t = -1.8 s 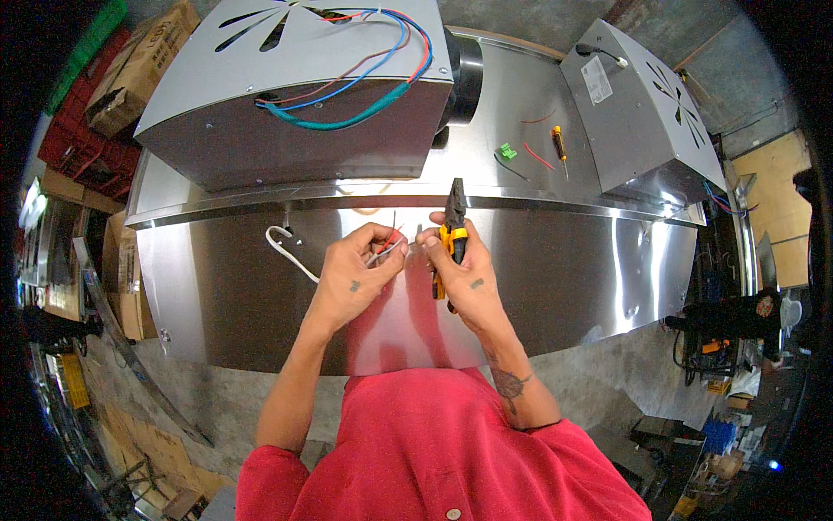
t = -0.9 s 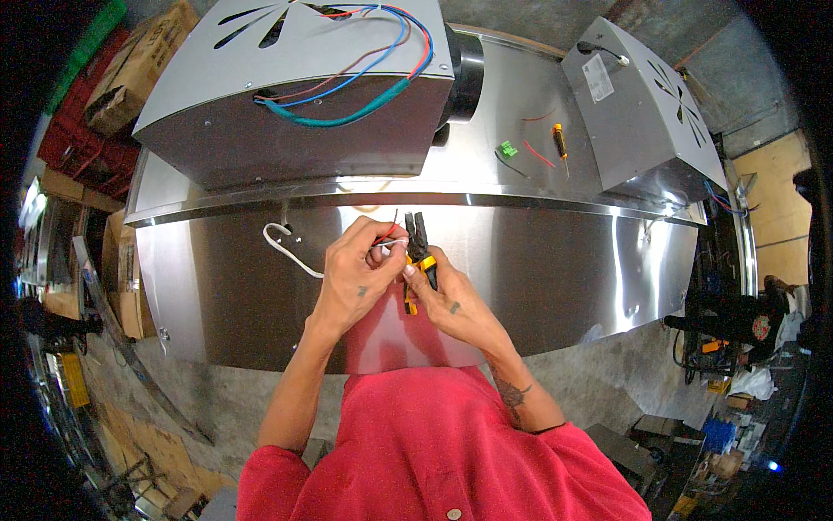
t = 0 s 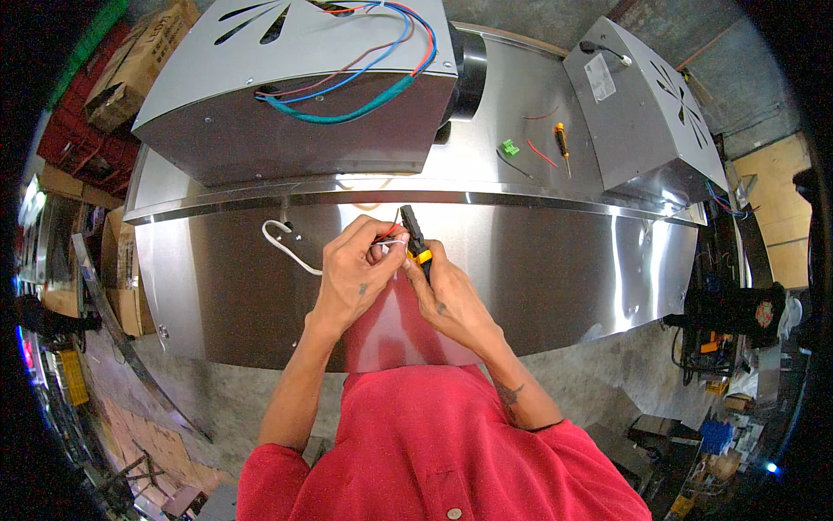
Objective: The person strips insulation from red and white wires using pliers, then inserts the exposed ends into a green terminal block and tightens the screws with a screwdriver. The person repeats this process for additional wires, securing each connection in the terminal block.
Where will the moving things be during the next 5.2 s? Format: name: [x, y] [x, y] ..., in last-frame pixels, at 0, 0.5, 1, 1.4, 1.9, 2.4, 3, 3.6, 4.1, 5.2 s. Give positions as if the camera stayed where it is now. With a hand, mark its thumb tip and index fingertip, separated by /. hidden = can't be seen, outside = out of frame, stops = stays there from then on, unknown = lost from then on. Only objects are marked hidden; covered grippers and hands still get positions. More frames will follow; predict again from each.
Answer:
yellow and black pliers: [419, 253] [420, 251] [416, 254] [418, 249] [458, 229] [444, 219] [451, 229] [437, 254] [455, 220] [422, 254]
left hand: [404, 242]/[398, 235] [403, 242]/[397, 235] [416, 254]/[406, 250] [413, 241]/[389, 256] [418, 243]/[385, 260] [409, 251]/[387, 256] [413, 241]/[399, 232] [399, 227]/[401, 231] [398, 231]/[403, 241] [406, 234]/[403, 229]
right hand: [408, 263]/[423, 256] [407, 262]/[422, 254] [412, 272]/[419, 252] [412, 266]/[421, 250] [432, 230]/[441, 224] [415, 233]/[426, 216] [423, 233]/[435, 221] [419, 244]/[434, 225] [421, 223]/[432, 210] [409, 259]/[419, 254]

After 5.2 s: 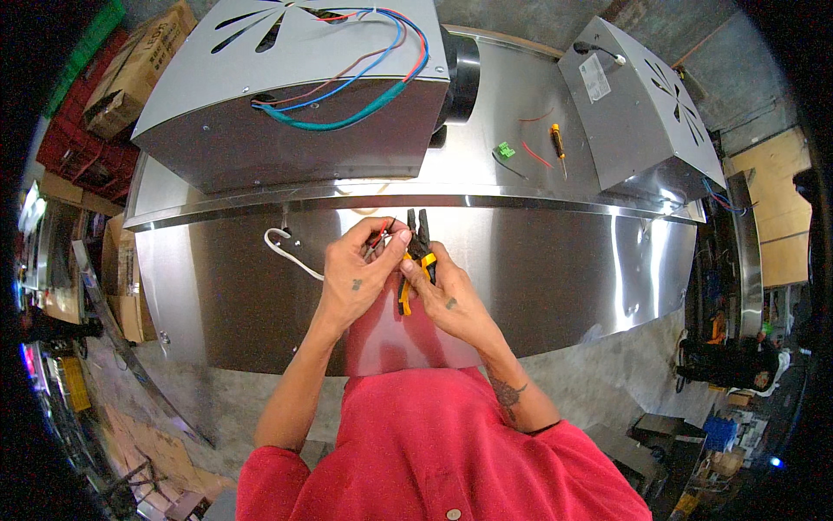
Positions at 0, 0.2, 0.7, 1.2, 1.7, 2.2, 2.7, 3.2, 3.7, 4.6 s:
yellow and black pliers: [419, 258] [419, 255] [418, 251] [418, 249] [417, 245] [415, 242] [410, 245] [421, 242] [453, 234] [460, 166]
left hand: [402, 238]/[399, 234] [403, 238]/[400, 230] [403, 238]/[398, 227] [403, 235]/[397, 227] [402, 233]/[394, 227] [415, 247]/[387, 255] [419, 249]/[371, 263] [405, 230]/[373, 254] [403, 235]/[367, 253] [388, 229]/[391, 216]
right hand: [406, 263]/[416, 258] [406, 261]/[419, 252] [406, 262]/[421, 252] [407, 258]/[422, 241] [407, 255]/[420, 232] [408, 262]/[420, 247] [408, 268]/[413, 247] [409, 252]/[416, 241] [440, 236]/[444, 226] [506, 151]/[508, 130]

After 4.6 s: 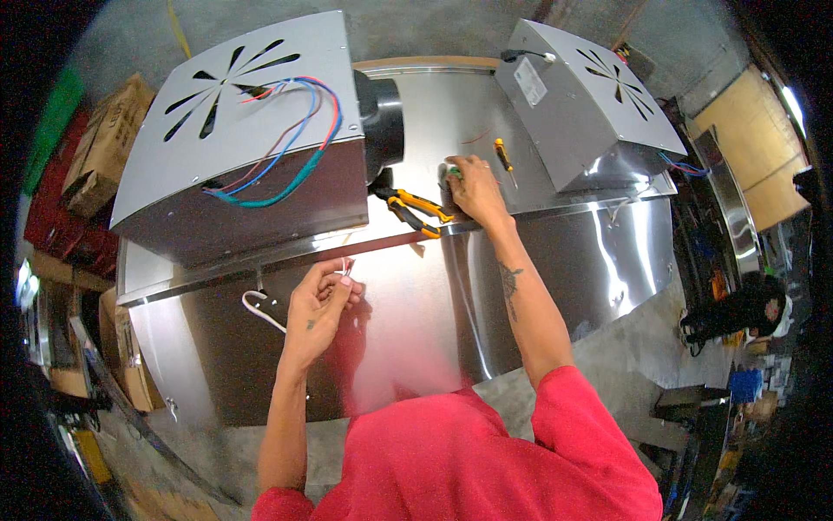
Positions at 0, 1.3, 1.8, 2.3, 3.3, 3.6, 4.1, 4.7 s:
green terminal block: [454, 172] [359, 280] [357, 281] [356, 280] [349, 276] [355, 279] stops
small yellow and black screwdriver: [504, 158] [504, 158] [504, 158] [504, 158] [504, 158] [509, 154] [391, 219] [381, 236]
left hand: [348, 278]/[351, 265] [352, 298]/[348, 291] [353, 298]/[348, 293] [352, 295]/[345, 291] [349, 290]/[341, 266] [359, 296]/[351, 268] [357, 300]/[348, 276] [359, 300]/[350, 276]
right hand: [453, 177]/[452, 157] [378, 274]/[370, 267] [374, 277]/[369, 269] [367, 275]/[367, 267] [451, 182]/[454, 180] [514, 159]/[516, 146] [388, 241]/[416, 175] [376, 256]/[400, 198]

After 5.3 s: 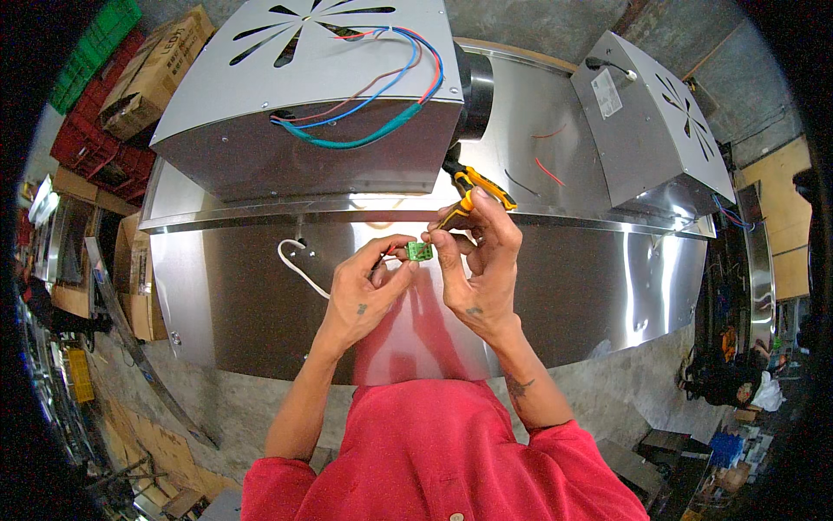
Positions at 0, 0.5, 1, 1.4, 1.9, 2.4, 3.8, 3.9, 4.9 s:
green terminal block: [419, 251] [420, 254] [413, 257] [418, 256] [418, 259] [418, 257] [418, 268] [417, 268] [408, 247]
small yellow and black screwdriver: [454, 216] [446, 225] [437, 234] [443, 231] [440, 236] [440, 239] [442, 248] [441, 249] [499, 209]
right hand: [436, 240]/[476, 193] [438, 246]/[462, 205] [430, 255]/[453, 215] [438, 249]/[461, 216] [433, 254]/[450, 214] [437, 254]/[453, 213] [440, 260]/[459, 220] [439, 260]/[460, 221] [459, 217]/[495, 169]

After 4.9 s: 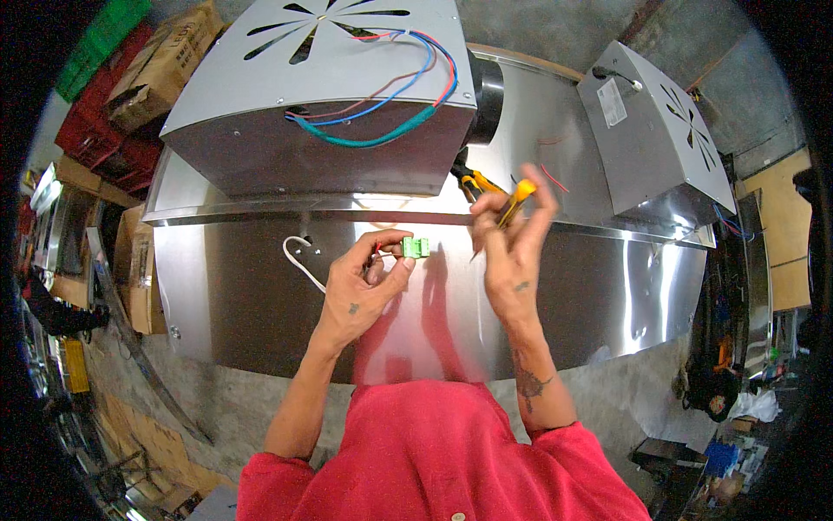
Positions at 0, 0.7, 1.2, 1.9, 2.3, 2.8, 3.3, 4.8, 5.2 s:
small yellow and black screwdriver: [508, 212] [456, 244] [459, 242] [461, 244] [457, 244] [457, 243] [458, 243] [478, 214] [467, 215]
left hand: [410, 268]/[406, 239] [405, 260]/[395, 227] [396, 252]/[400, 238] [400, 248]/[395, 247] [402, 260]/[393, 256] [403, 258]/[392, 260] [403, 262]/[393, 261] [418, 273]/[410, 245] [417, 271]/[411, 247]
right hand: [466, 220]/[503, 174] [429, 244]/[457, 207] [432, 240]/[456, 208] [435, 243]/[455, 213] [436, 242]/[453, 213] [435, 243]/[452, 212] [430, 244]/[450, 211] [473, 222]/[513, 173] [460, 221]/[497, 175]

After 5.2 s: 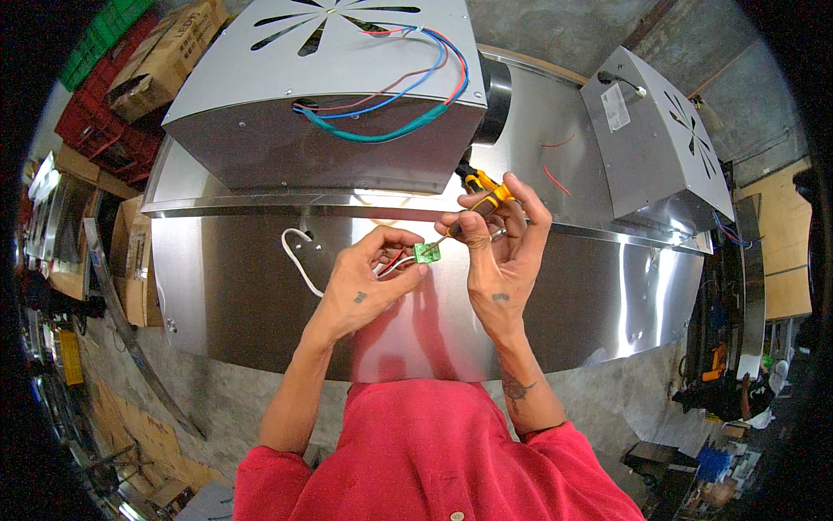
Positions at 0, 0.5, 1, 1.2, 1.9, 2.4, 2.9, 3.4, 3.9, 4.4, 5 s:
small yellow and black screwdriver: [475, 214] [478, 215] [481, 217] [467, 221] [452, 234] [445, 241] [439, 240] [445, 233] [450, 238] [456, 237] [463, 236]
right hand: [467, 219]/[506, 175] [459, 220]/[510, 178] [457, 225]/[507, 186] [441, 240]/[481, 193] [446, 244]/[473, 206] [441, 252]/[460, 212] [436, 252]/[456, 214] [436, 253]/[455, 212] [444, 251]/[464, 215] [444, 253]/[472, 215] [447, 252]/[478, 214]

